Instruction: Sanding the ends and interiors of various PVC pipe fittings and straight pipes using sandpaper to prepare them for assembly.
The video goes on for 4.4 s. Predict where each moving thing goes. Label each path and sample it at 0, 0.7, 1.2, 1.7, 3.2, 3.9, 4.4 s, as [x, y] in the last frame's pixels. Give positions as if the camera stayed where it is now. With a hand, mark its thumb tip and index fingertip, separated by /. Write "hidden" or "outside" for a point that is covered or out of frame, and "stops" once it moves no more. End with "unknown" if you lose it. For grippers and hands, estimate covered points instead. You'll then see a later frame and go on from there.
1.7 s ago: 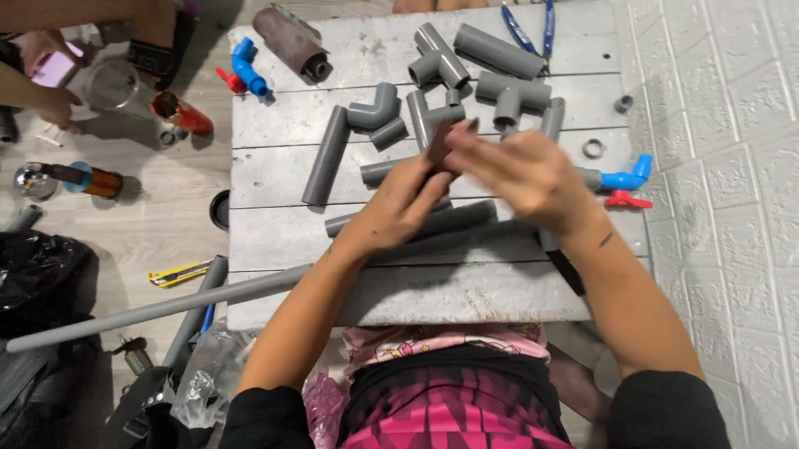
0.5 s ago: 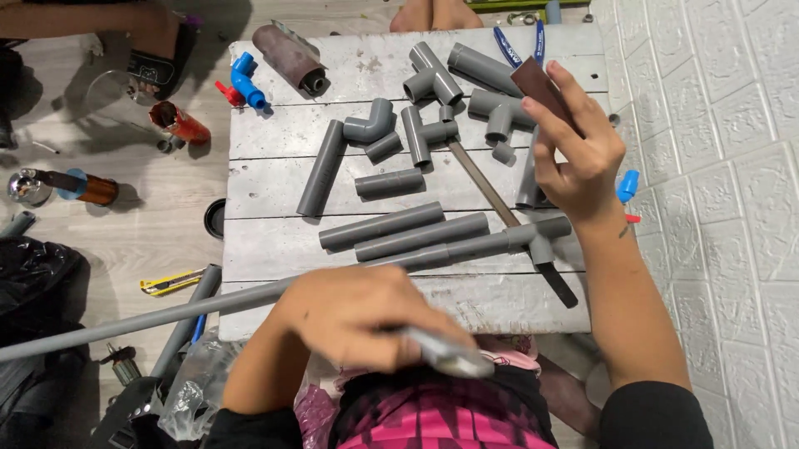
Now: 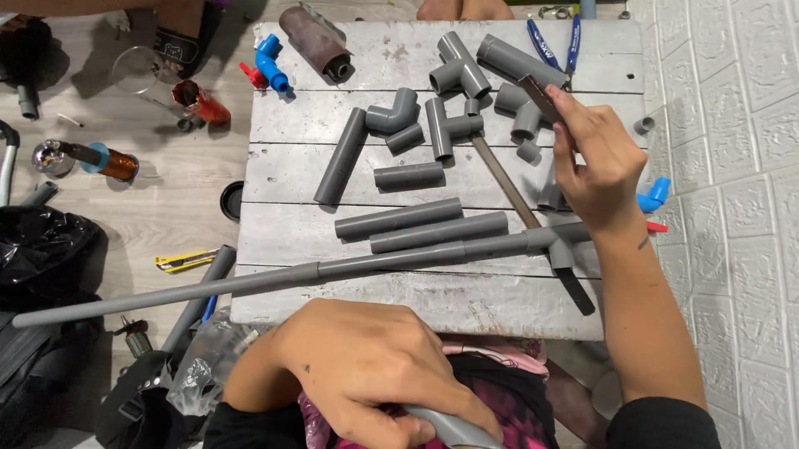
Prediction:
short gray PVC pipe with angled cut end: [449, 430] [474, 132] [468, 151] [476, 143] [478, 145] [476, 137] [477, 136]
folded brown sandpaper piece: [542, 100] [558, 116] [492, 135] [544, 107] [549, 100] [528, 116] [544, 100]
left hand: [413, 428]/[484, 428] [470, 147]/[488, 121] [467, 159]/[492, 135] [466, 162]/[491, 129] [467, 165]/[486, 126] [466, 150]/[484, 115] [468, 153]/[482, 114]
right hand: [562, 120]/[556, 91] [558, 140]/[566, 117] [495, 158]/[482, 118] [525, 136]/[514, 101] [534, 131]/[524, 89] [517, 144]/[505, 106] [530, 130]/[522, 95]

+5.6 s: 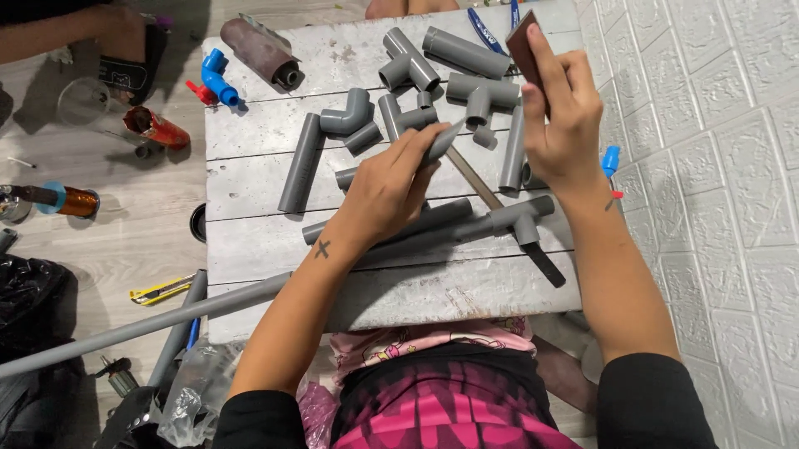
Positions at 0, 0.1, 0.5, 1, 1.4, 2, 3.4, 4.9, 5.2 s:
short gray PVC pipe with angled cut end: [439, 143] [445, 179] [443, 263] [418, 156] [419, 145] [422, 147] [434, 131] [423, 148] [413, 149]
folded brown sandpaper piece: [527, 55] [528, 59] [512, 75] [473, 138] [469, 124] [456, 135] [499, 83] [456, 150] [460, 141]
left hand: [434, 165]/[448, 127] [442, 190]/[460, 162] [436, 268]/[468, 246] [405, 164]/[430, 162] [408, 156]/[431, 152] [422, 159]/[425, 126] [414, 138]/[431, 111] [409, 150]/[435, 173] [402, 148]/[420, 178]
right hand: [525, 77]/[529, 31] [526, 86]/[535, 34] [513, 101]/[514, 52] [476, 163]/[455, 121] [468, 152]/[457, 106] [463, 150]/[438, 120] [492, 117]/[483, 80] [442, 157]/[426, 139] [452, 150]/[434, 129]

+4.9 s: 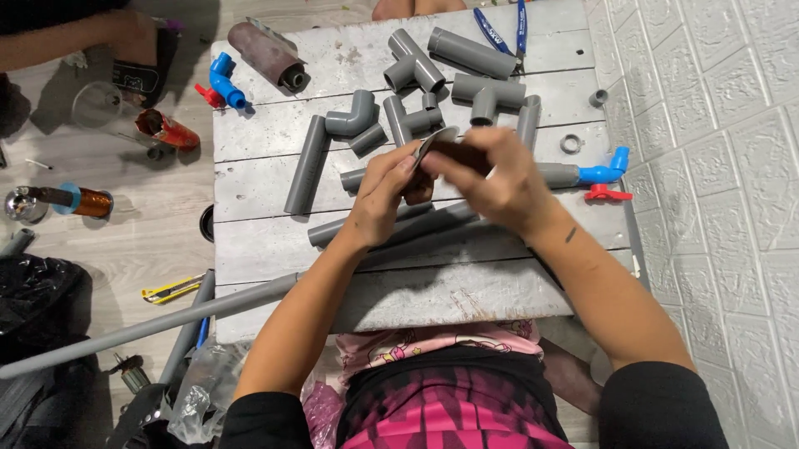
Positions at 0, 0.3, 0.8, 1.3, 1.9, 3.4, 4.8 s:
folded brown sandpaper piece: [458, 153] [462, 144] [454, 173] [455, 148] [466, 115] [519, 86] [451, 148]
left hand: [410, 154]/[437, 177] [404, 152]/[422, 182] [410, 164]/[425, 191] [417, 157]/[443, 146] [416, 160]/[435, 129] [406, 162]/[433, 127] [412, 160]/[441, 125]
right hand: [445, 160]/[428, 143] [454, 153]/[435, 133] [456, 185]/[445, 163] [447, 176]/[439, 135] [456, 154]/[440, 113] [501, 133]/[515, 69] [452, 169]/[438, 130]

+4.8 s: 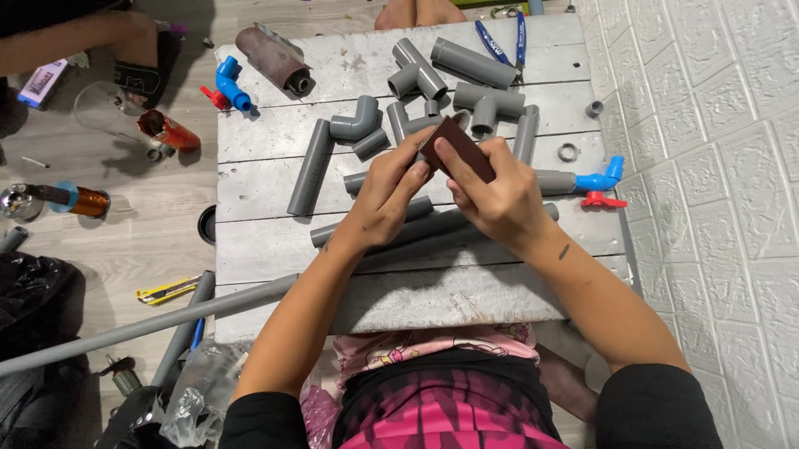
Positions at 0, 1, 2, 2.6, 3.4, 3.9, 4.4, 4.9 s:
short gray PVC pipe with angled cut end: [427, 152] [424, 153] [431, 143] [421, 138] [433, 143] [421, 142] [411, 128] [418, 127]
folded brown sandpaper piece: [457, 151] [461, 141] [487, 121] [445, 138] [481, 128] [450, 129] [448, 143] [458, 141]
left hand: [419, 161]/[448, 128] [419, 161]/[444, 131] [433, 158]/[434, 130] [432, 154]/[424, 134] [434, 158]/[428, 136] [426, 148]/[423, 123] [412, 139]/[409, 110] [414, 141]/[414, 112]
right hand: [457, 172]/[444, 133] [450, 170]/[438, 125] [465, 160]/[467, 101] [458, 161]/[435, 117] [502, 156]/[472, 99] [468, 155]/[445, 108] [474, 168]/[432, 125] [488, 168]/[435, 126]

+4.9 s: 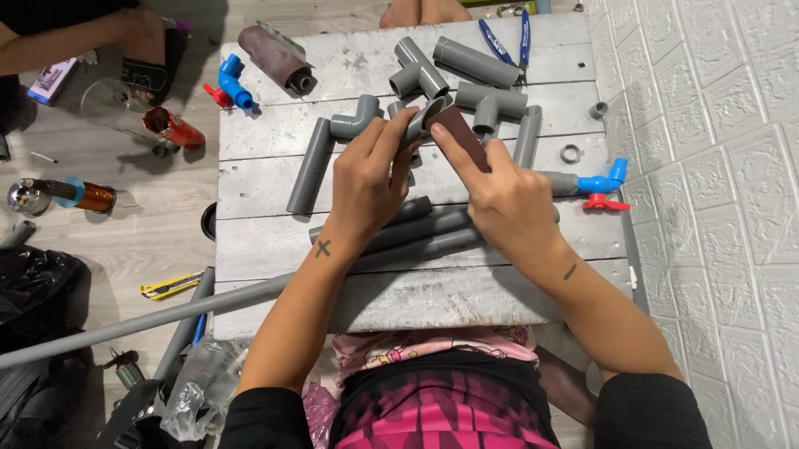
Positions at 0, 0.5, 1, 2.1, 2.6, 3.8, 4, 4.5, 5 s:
short gray PVC pipe with angled cut end: [419, 123] [471, 207] [444, 145] [419, 145] [429, 156] [419, 184] stops
folded brown sandpaper piece: [459, 138] [405, 146] [569, 37] [430, 122] [427, 123] [450, 172] stops
left hand: [415, 137]/[415, 108] [446, 210]/[479, 188] [439, 168]/[454, 137] [432, 156]/[428, 131] [439, 166]/[436, 153] [637, 325]/[699, 301] [705, 274]/[744, 248] outside/[476, 438] [397, 438]/[440, 382]
right hand: [489, 165]/[436, 122] [447, 142]/[393, 183] [576, 62]/[536, 34] [440, 175]/[423, 116] [453, 169]/[425, 114] [631, 241]/[594, 176] [721, 278]/[717, 233] [534, 392]/[523, 360] [504, 411]/[480, 374]

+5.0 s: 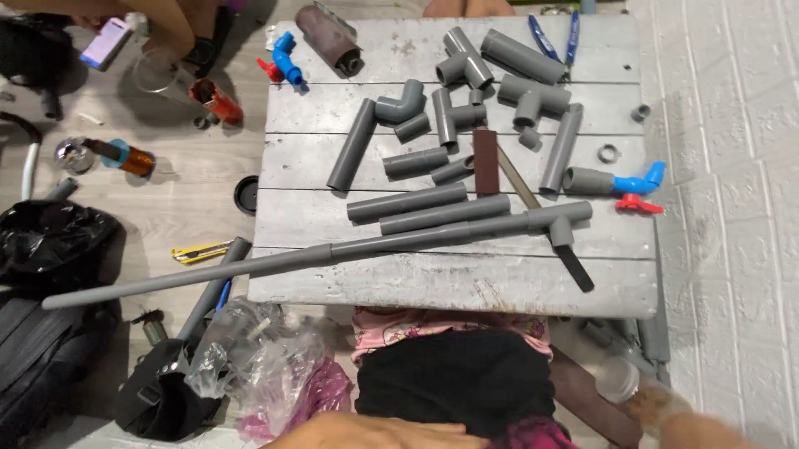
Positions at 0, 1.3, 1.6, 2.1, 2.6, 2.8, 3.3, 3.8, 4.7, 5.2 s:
short gray PVC pipe with angled cut end: [454, 170] [472, 156] [477, 245] [502, 309] [471, 117] [460, 116] [464, 120] [462, 126] [463, 107] [466, 121]
folded brown sandpaper piece: [486, 162] [512, 162] [562, 138] [546, 107] [480, 95] [481, 97] [490, 87] [492, 92] [536, 67] [492, 87]
left hand: [413, 415]/[457, 368] [450, 161]/[450, 154] [467, 260]/[471, 239] [470, 312]/[476, 289] [479, 130]/[477, 109] [472, 125]/[473, 101] [478, 127]/[483, 110] [480, 131]/[485, 126] [474, 129]/[467, 95] [474, 132]/[486, 103]
right hand: [517, 406]/[494, 369] [505, 170]/[512, 129] [556, 145]/[538, 121] [544, 128]/[539, 111] [501, 129]/[479, 95] [505, 129]/[481, 94] [505, 123]/[478, 96] [508, 125]/[480, 103] [550, 114]/[534, 70] [514, 117]/[484, 91]

